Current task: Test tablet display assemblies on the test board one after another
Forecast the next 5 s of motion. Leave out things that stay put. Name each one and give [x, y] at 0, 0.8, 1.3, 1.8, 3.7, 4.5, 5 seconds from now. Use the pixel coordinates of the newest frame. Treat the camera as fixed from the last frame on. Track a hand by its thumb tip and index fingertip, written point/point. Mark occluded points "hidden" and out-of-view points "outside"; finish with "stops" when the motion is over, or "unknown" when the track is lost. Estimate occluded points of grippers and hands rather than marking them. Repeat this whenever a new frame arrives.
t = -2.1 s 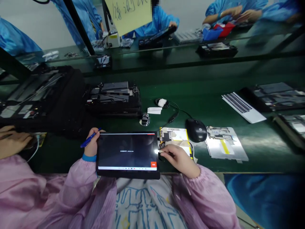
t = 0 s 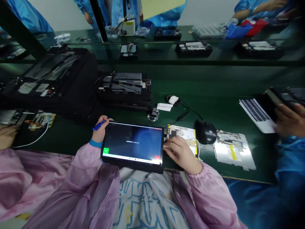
white USB cable: [196, 142] [193, 142] [192, 141] [190, 142] [192, 133] stops
right hand: [164, 147]/[163, 147] [166, 145]/[163, 145] [168, 149]/[163, 147] [170, 150]/[168, 148] [169, 147]/[167, 144] [169, 145]/[167, 143] [165, 143]/[164, 145]

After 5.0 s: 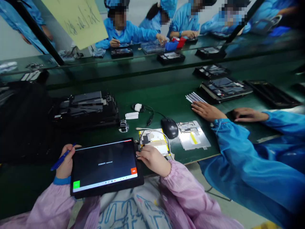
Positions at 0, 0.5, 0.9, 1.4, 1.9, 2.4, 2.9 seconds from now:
tablet display assembly: [105, 167] [108, 172] [109, 171] [109, 173] [109, 173] [107, 174] [109, 171]
blue marker pen: [61, 160] [64, 162] [66, 160] [67, 161] stops
short black cable: [140, 141] [141, 145] [141, 146] [142, 151] [146, 158] stops
left hand: [77, 147]/[70, 150] [74, 153]/[71, 154] [76, 153]/[73, 154] [77, 154]/[74, 154] [77, 157]/[74, 156] stops
right hand: [137, 156]/[137, 158] [137, 164]/[135, 162] [137, 164]/[137, 163] [140, 153]/[142, 153] [89, 224]/[75, 207] [96, 212]/[91, 191] [115, 196]/[111, 183]

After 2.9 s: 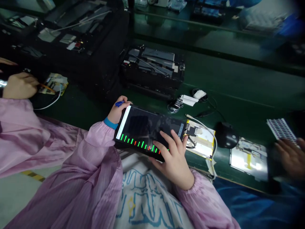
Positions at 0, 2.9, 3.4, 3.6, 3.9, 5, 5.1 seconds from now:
blue marker pen: [120, 104] [117, 99] stops

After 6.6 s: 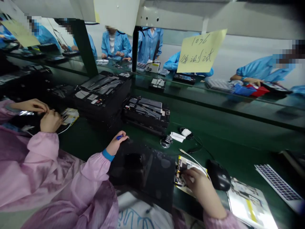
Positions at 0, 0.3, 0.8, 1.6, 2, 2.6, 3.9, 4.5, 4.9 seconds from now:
tablet display assembly: [142, 173] [143, 173] [142, 170] [143, 171] [145, 174] [146, 170] [144, 167] [150, 164] [150, 164]
blue marker pen: [119, 137] [120, 137] [120, 136] [120, 138] [106, 152] [107, 173] [125, 178] [133, 174] [148, 184]
left hand: [128, 137]/[123, 137] [128, 137]/[124, 136] [129, 136]/[124, 136] [129, 137]/[124, 136] [123, 145]/[113, 144] [117, 175]/[108, 175] [139, 177]/[142, 180] [148, 176]/[143, 177] [163, 189]/[162, 189]
right hand: [182, 173]/[181, 174] [183, 175]/[182, 174] [185, 176]/[180, 172] [186, 174]/[183, 173] [176, 177]/[177, 172] [182, 194]/[174, 181] [163, 178]/[168, 161] [158, 185]/[154, 183] [173, 143]/[171, 144]

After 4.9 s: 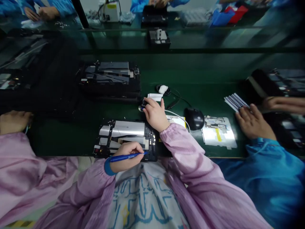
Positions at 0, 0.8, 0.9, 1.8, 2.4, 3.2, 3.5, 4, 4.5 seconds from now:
tablet display assembly: [126, 139] [126, 139] [126, 139] [130, 133] [152, 61] [129, 59] [118, 58] stops
tablet display assembly: [110, 73] [110, 73] [110, 73] [110, 73] [110, 73] [102, 76] [120, 140] [119, 150] [119, 149]
blue marker pen: [127, 156] [118, 151] [119, 150] [72, 144] [81, 136] [78, 135] [69, 148] [85, 150] [80, 150]
left hand: [141, 154]/[140, 155] [130, 145]/[127, 147] [131, 146]/[128, 147] [77, 139]/[82, 139] [88, 131]/[94, 135] [82, 127]/[90, 126] [81, 132]/[83, 134] [96, 140]/[92, 140] [94, 142]/[86, 142]
right hand: [145, 108]/[144, 110] [146, 141]/[143, 141] [144, 144]/[141, 144] [163, 133]/[170, 113] [168, 53]/[171, 52] [129, 68]/[135, 58] [148, 132]/[151, 118] [133, 149]/[133, 132] [131, 148]/[128, 147]

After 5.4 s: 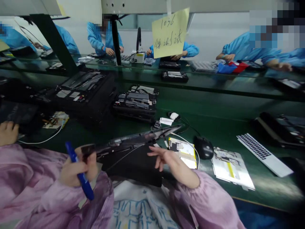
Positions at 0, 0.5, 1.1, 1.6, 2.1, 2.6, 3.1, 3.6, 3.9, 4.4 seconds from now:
tablet display assembly: [142, 159] [148, 159] [143, 151] [151, 151] stops
blue marker pen: [94, 155] [90, 158] [143, 151] [170, 146] [168, 150] [172, 145] [169, 146] stops
right hand: [164, 151]/[147, 151] [170, 156]/[168, 150] [172, 148]/[170, 146] [181, 146]/[179, 146] [184, 148]/[179, 147] [183, 153]/[180, 150] [180, 153]/[178, 150] [174, 156]/[172, 148] [174, 156]/[172, 149] [174, 151]/[171, 145]

